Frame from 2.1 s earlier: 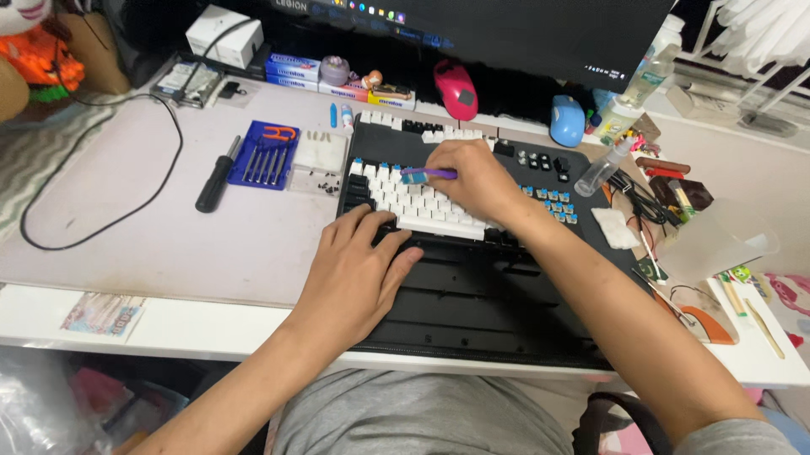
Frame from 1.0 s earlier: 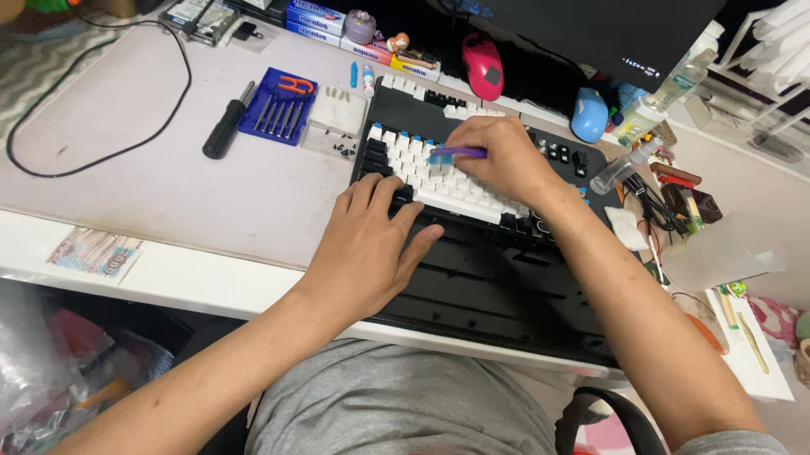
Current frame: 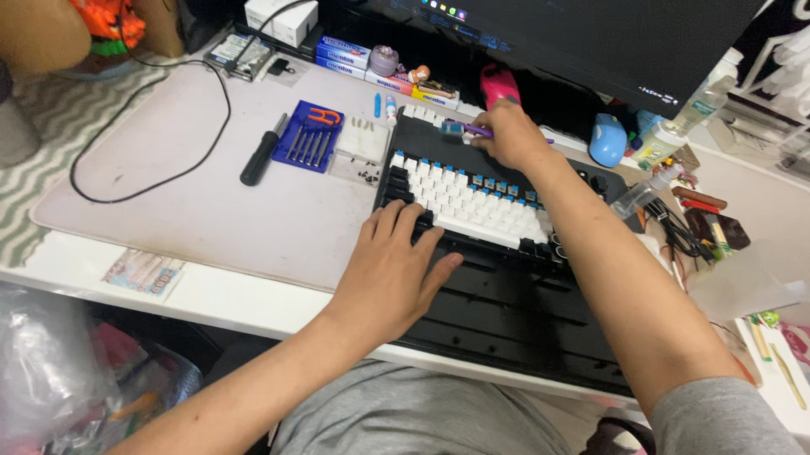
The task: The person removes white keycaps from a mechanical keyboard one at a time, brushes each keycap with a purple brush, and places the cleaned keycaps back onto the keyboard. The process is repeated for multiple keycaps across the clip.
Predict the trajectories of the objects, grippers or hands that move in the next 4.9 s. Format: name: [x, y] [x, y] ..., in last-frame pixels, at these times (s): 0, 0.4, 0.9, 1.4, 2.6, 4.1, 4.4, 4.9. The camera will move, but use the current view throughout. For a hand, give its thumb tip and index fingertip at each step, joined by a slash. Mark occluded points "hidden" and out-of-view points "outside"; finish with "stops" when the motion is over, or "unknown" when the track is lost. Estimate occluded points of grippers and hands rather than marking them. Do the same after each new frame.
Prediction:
purple toothbrush: [486, 133] [514, 159] [569, 293] [591, 308] [585, 289] [592, 286] [584, 290] [580, 293]
white keycap: hidden [476, 165] [511, 281] [523, 296] [507, 284] [496, 271] [505, 287] [507, 286]
left hand: [459, 257]/[437, 234] [453, 248]/[446, 194] [513, 299]/[510, 275] [515, 316]/[524, 280] [506, 297]/[499, 244] [499, 284]/[492, 271] [512, 298]/[515, 269] [511, 299]/[503, 278]
right hand: [474, 145]/[473, 131] [477, 180]/[489, 158] [533, 311]/[526, 265] [553, 304]/[559, 306] [557, 278]/[558, 287] [554, 273]/[562, 281] [553, 277]/[553, 286] [549, 280]/[550, 288]

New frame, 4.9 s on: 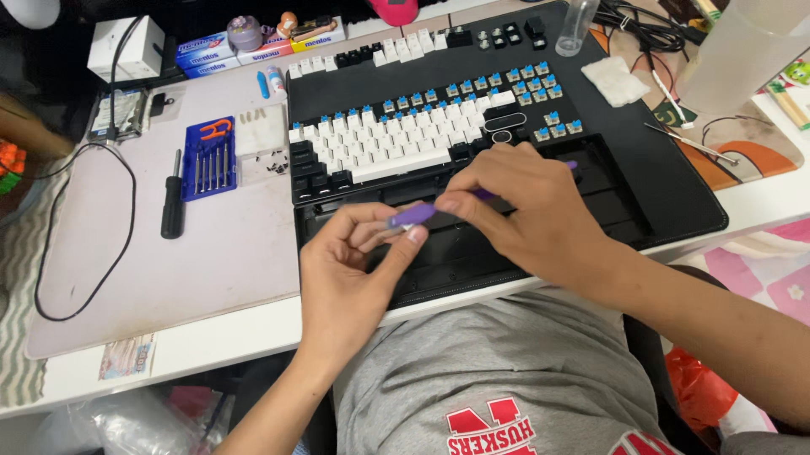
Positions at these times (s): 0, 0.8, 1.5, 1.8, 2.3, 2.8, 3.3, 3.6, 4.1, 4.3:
purple toothbrush: [482, 195] [486, 187] [483, 193] [497, 180] [496, 184] [491, 201] [512, 171] [507, 196] stops
white keycap: [409, 225] [380, 197] [411, 214] [417, 223] [410, 216] [412, 229] [412, 228] [418, 244] [420, 248] [424, 249]
left hand: [419, 236]/[401, 219] [385, 213]/[379, 207] [396, 218]/[408, 195] [402, 221]/[418, 209] [412, 237]/[410, 196] [431, 252]/[423, 214] [426, 242]/[413, 210] [426, 248]/[406, 188] [428, 260]/[392, 189] [430, 258]/[392, 186]
right hand: [441, 199]/[452, 205] [454, 185]/[454, 192] [452, 212]/[456, 208] [471, 187]/[476, 187] [466, 186]/[475, 190] [454, 208]/[460, 211] [470, 178]/[480, 185] [449, 227]/[466, 218] stops

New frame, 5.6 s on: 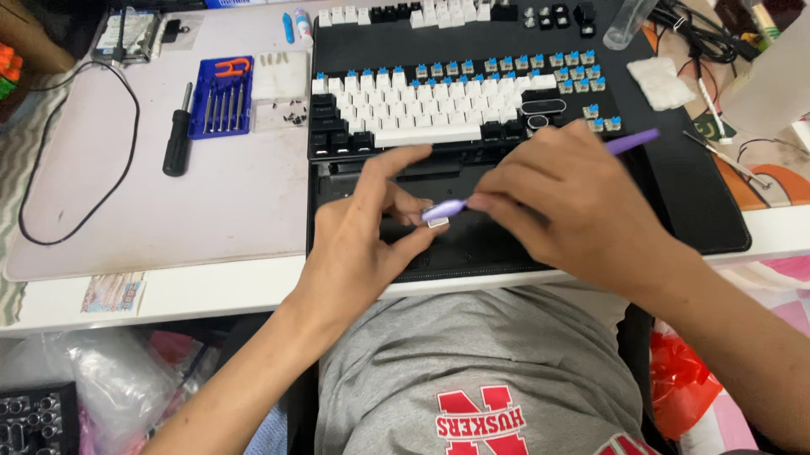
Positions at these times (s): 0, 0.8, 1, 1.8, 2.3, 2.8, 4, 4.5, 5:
purple toothbrush: [534, 176] [476, 138] [439, 72] [437, 59] [435, 71] [440, 81] [420, 11] [419, 12] [467, 176]
white keycap: [437, 219] hidden hidden hidden hidden hidden [407, 84] stops
white keycap: hidden hidden hidden hidden hidden hidden hidden [414, 38] [421, 179]
left hand: [440, 230]/[422, 152] [415, 184]/[408, 167] [423, 203]/[424, 184] [413, 206]/[423, 197] [413, 209]/[421, 202] [406, 212]/[415, 195] [379, 189]/[362, 153] [385, 180]/[372, 154] [435, 209]/[412, 156]
right hand: [471, 200]/[484, 195] [438, 119]/[422, 87] [423, 84]/[412, 64] [414, 90]/[411, 86] [424, 91]/[414, 87] [419, 103]/[435, 97] [411, 39]/[415, 27] [417, 44]/[418, 30] [440, 191]/[436, 173]

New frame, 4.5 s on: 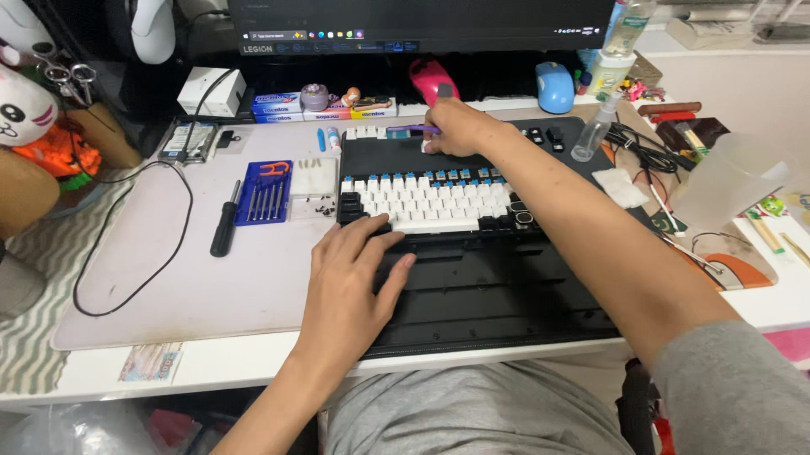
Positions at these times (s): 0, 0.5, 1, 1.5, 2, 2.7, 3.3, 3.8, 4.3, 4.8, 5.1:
purple toothbrush: [430, 129] [481, 257] [533, 245] [522, 251] [517, 250] [517, 247] [513, 242] [507, 243] [500, 253] [502, 252] [503, 245]
white keycap: [427, 147] [444, 259] [452, 270] [438, 273] [440, 271] [426, 263] [432, 257] [437, 265] [429, 267] [428, 259] [418, 254]
left hand: [412, 259]/[400, 238] [455, 283]/[436, 241] [456, 286]/[439, 238] [441, 287]/[412, 221] [446, 283]/[418, 225] [436, 275]/[413, 222] [437, 275]/[431, 237] [442, 275]/[428, 264] [439, 276]/[434, 249] [432, 271]/[427, 244] [415, 265]/[409, 247]
right hand: [428, 151]/[430, 141] [459, 269]/[456, 254] [511, 255]/[508, 244] [484, 263]/[490, 262] [481, 260]/[481, 260] [480, 257]/[480, 254] [483, 244]/[486, 247] [479, 247]/[484, 244] [465, 256]/[468, 258] [469, 254]/[471, 252] [477, 244]/[479, 247]

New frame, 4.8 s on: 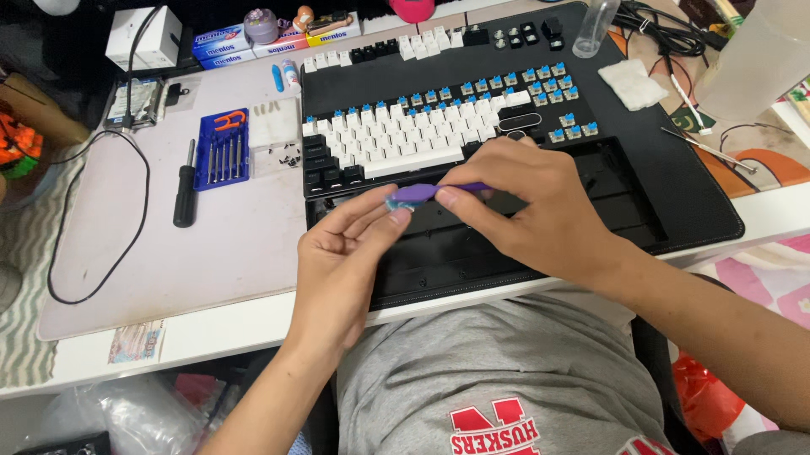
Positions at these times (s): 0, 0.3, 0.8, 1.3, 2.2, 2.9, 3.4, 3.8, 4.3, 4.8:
purple toothbrush: [478, 186] [479, 178] [486, 175] [473, 192] [499, 184] [503, 188] [514, 165] [543, 152] [548, 150] [501, 197]
white keycap: [399, 205] [392, 199] [398, 193] [405, 200] [396, 203] [408, 200] [409, 202] [408, 203] [414, 213] [413, 225]
left hand: [404, 218]/[397, 187] [388, 212]/[381, 192] [382, 210]/[391, 185] [394, 223]/[398, 190] [380, 212]/[391, 189] [402, 226]/[400, 191] [393, 219]/[398, 190] [386, 211]/[405, 188] [389, 211]/[413, 192] [414, 236]/[386, 184]
right hand: [440, 193]/[442, 190] [448, 180]/[451, 184] [454, 180]/[457, 175] [439, 198]/[440, 195] [446, 204]/[454, 205] [451, 204]/[455, 203] [460, 178]/[473, 178] [483, 163]/[488, 163] [491, 154]/[499, 154] [449, 210]/[454, 206]

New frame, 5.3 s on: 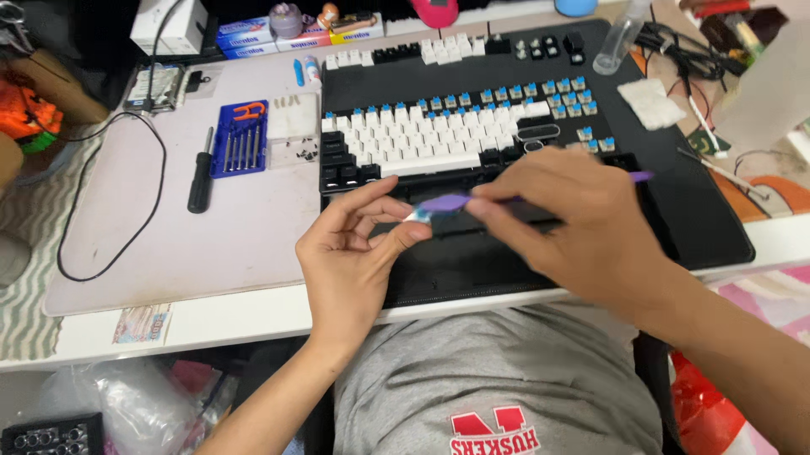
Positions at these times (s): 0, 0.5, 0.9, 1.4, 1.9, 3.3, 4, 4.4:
purple toothbrush: [525, 193] [496, 244] [469, 95] [456, 99] [462, 114] [446, 53] [501, 118] [498, 197]
white keycap: [416, 217] [429, 220] hidden hidden hidden [426, 111] stops
white keycap: hidden hidden hidden hidden hidden hidden [438, 149] [420, 202]
left hand: [425, 230]/[393, 181] [441, 233]/[419, 191] [438, 238]/[449, 213] [439, 249]/[448, 238] [440, 253]/[449, 242] [435, 249]/[448, 237] [423, 209]/[388, 160] [428, 223]/[403, 174]
right hand: [471, 206]/[485, 200] [436, 242]/[426, 217] [457, 108]/[432, 94] [440, 118]/[422, 114] [444, 131]/[430, 122] [434, 71]/[430, 63] [434, 164]/[434, 140] [463, 222]/[453, 184]

